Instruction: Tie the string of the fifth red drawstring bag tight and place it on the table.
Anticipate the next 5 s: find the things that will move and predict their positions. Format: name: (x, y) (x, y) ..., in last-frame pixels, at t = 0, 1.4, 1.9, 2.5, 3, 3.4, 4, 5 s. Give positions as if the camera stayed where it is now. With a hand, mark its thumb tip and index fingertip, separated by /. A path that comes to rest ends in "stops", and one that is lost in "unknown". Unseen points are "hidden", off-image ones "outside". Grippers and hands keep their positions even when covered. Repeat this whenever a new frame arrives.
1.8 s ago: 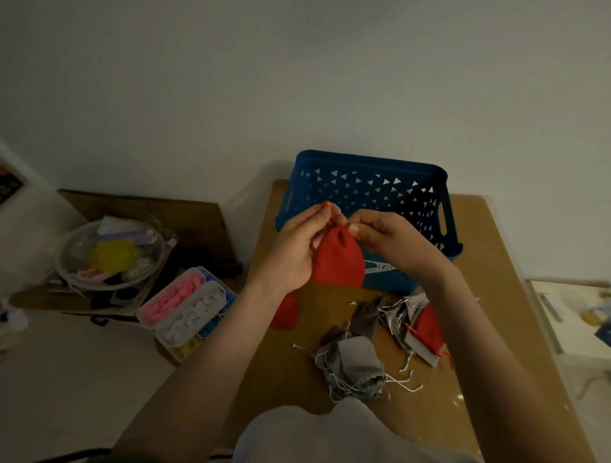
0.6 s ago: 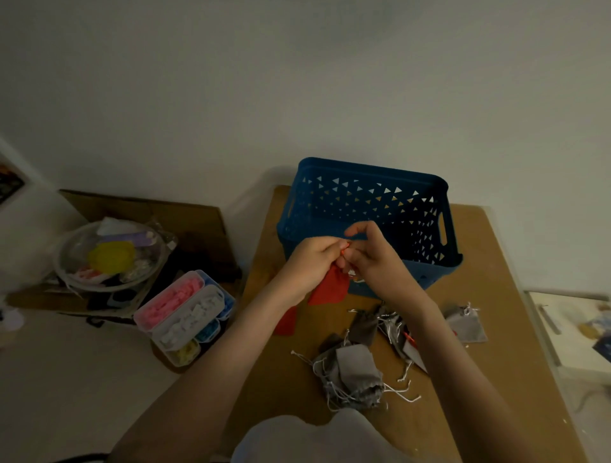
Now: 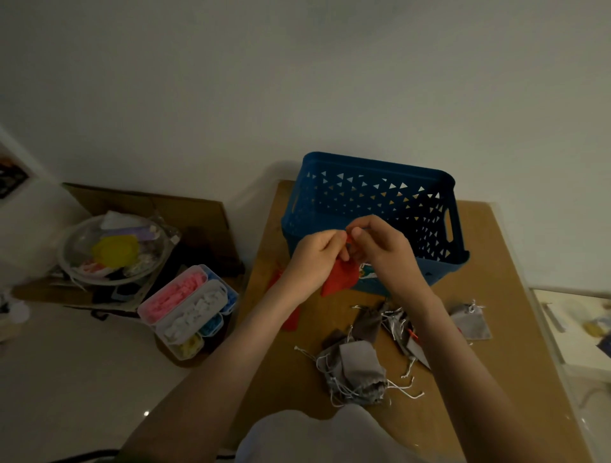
red drawstring bag: (342, 274) (333, 270) (352, 278) (352, 276) (343, 264) (336, 263) (325, 260) (285, 310)
left hand: (344, 230)/(347, 257) (340, 214)/(344, 220) (342, 226)/(351, 229) (339, 243)/(339, 238) (343, 231)/(350, 216) (340, 226)/(341, 211) (330, 221)/(325, 229) (275, 283)/(278, 288)
right hand: (351, 229)/(346, 231) (341, 226)/(338, 239) (341, 237)/(335, 243) (339, 235)/(338, 245) (348, 220)/(349, 243) (343, 230)/(349, 238) (339, 231)/(342, 236) (301, 294)/(301, 297)

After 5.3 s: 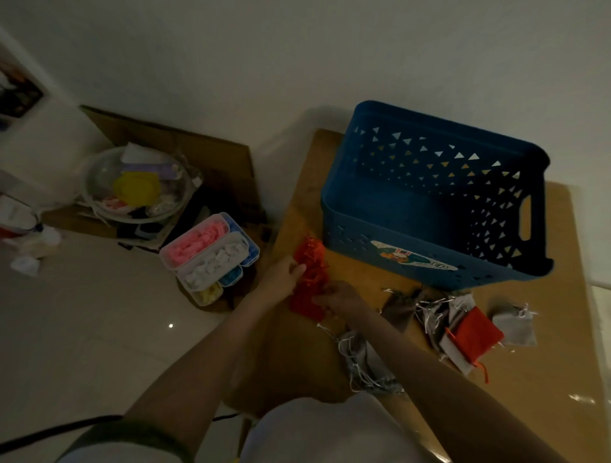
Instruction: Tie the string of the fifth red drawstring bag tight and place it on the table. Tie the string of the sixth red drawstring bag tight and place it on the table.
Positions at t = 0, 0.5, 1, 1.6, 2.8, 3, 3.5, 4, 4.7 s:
red drawstring bag: (475, 334) (475, 334) (475, 334) (473, 335) (406, 292) (401, 270) (380, 245) (391, 261) (415, 294)
left hand: (304, 264)/(301, 272) (296, 248)/(294, 251) (401, 292)/(404, 294) (417, 328)/(423, 319) (389, 229)/(409, 257) (401, 206)/(418, 201) (350, 169)/(361, 204) (382, 237)/(398, 228) (395, 200)/(395, 233)
right hand: (312, 299)/(316, 298) (316, 293)/(325, 281) (444, 307)/(450, 298) (455, 342)/(481, 334) (430, 245)/(420, 256) (421, 215)/(412, 228) (427, 218)/(422, 237) (417, 216)/(426, 240) (397, 221)/(395, 220)

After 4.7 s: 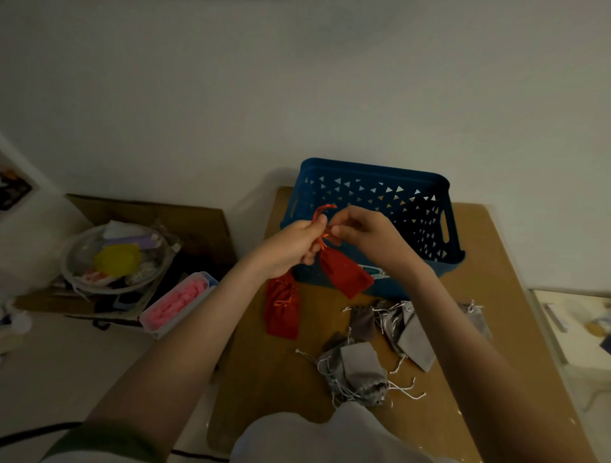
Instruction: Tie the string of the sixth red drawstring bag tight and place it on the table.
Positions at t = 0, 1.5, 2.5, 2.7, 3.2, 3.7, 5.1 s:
red drawstring bag: (345, 272) (338, 264) (342, 266) (344, 256) (343, 259) (334, 267) (358, 261)
left hand: (327, 215)/(332, 239) (329, 226)/(333, 226) (339, 228)/(339, 226) (315, 221)/(323, 223) (330, 222)/(335, 226) (342, 216)/(341, 217) (349, 228)/(348, 228)
right hand: (331, 229)/(330, 229) (333, 233)/(332, 219) (342, 224)/(340, 234) (361, 227)/(363, 234) (373, 218)/(359, 217) (340, 234)/(335, 246) (345, 213)/(344, 222)

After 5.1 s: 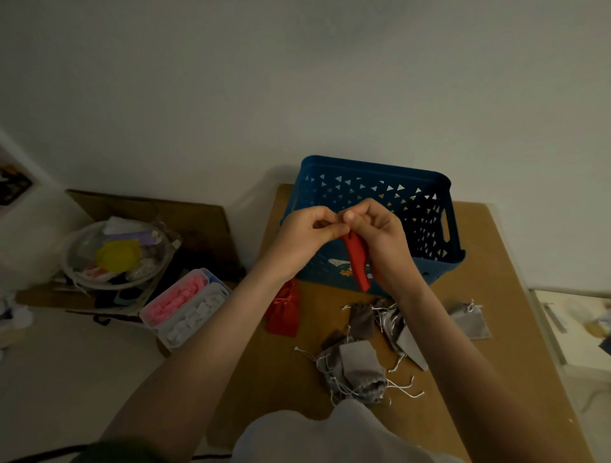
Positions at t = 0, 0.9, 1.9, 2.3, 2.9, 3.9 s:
red drawstring bag: (357, 260) (338, 235) (339, 267) (346, 275) (348, 259) (348, 264)
left hand: (350, 226)/(348, 227) (320, 197)/(329, 199) (337, 219)/(343, 227) (342, 229)/(346, 236) (335, 212)/(349, 209) (341, 224)/(343, 220)
right hand: (345, 212)/(344, 220) (356, 215)/(349, 218) (344, 222)/(343, 224) (342, 222)/(342, 222) (341, 215)/(340, 216) (340, 216)/(345, 197)

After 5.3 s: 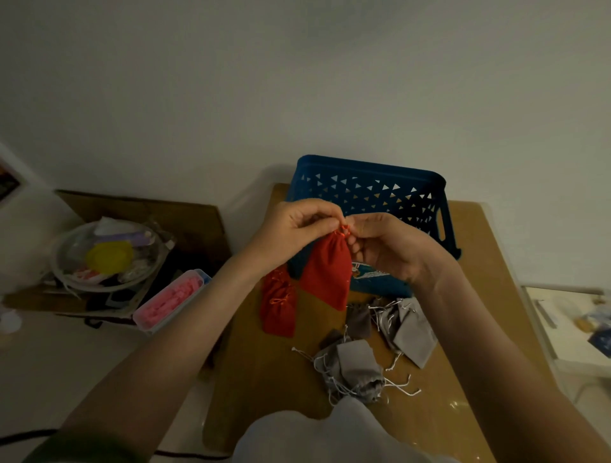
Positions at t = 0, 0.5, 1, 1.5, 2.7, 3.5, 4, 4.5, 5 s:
red drawstring bag: (328, 270) (325, 261) (335, 264) (338, 264) (349, 259) (320, 273) (270, 323) (280, 327) (278, 322)
left hand: (336, 223)/(346, 220) (338, 222)/(342, 223) (336, 219)/(338, 218) (334, 222)/(332, 220) (337, 215)/(335, 212) (313, 247)/(311, 258) (290, 305)/(279, 307) (279, 324)/(257, 301) (281, 318)/(262, 283)
right hand: (343, 226)/(340, 233) (347, 232)/(345, 239) (340, 226)/(344, 230) (341, 220)/(342, 229) (343, 217)/(340, 223) (332, 242)/(331, 250) (288, 292)/(282, 298) (283, 327)/(289, 316) (304, 328)/(302, 316)

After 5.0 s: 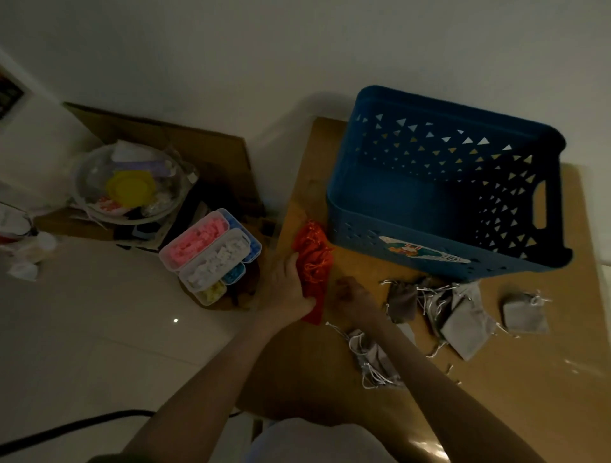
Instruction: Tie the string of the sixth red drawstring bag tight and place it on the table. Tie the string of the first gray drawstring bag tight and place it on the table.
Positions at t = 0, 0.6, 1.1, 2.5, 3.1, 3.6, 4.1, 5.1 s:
gray drawstring bag: (394, 351) (394, 351) (394, 351) (435, 282) (455, 264) (433, 259) (459, 282) (446, 305)
left hand: (318, 293)/(298, 250) (356, 311)/(363, 299) (370, 342)/(376, 330) (418, 249)/(405, 261) (393, 222)/(389, 250) (392, 196)/(407, 218) (424, 210)/(399, 194) (452, 226)/(451, 257)
right hand: (341, 303)/(339, 289) (392, 328)/(401, 306) (398, 364)/(412, 326) (457, 235)/(421, 248) (490, 213)/(461, 215) (478, 229)/(466, 248) (458, 230)/(467, 232) (455, 226)/(417, 242)

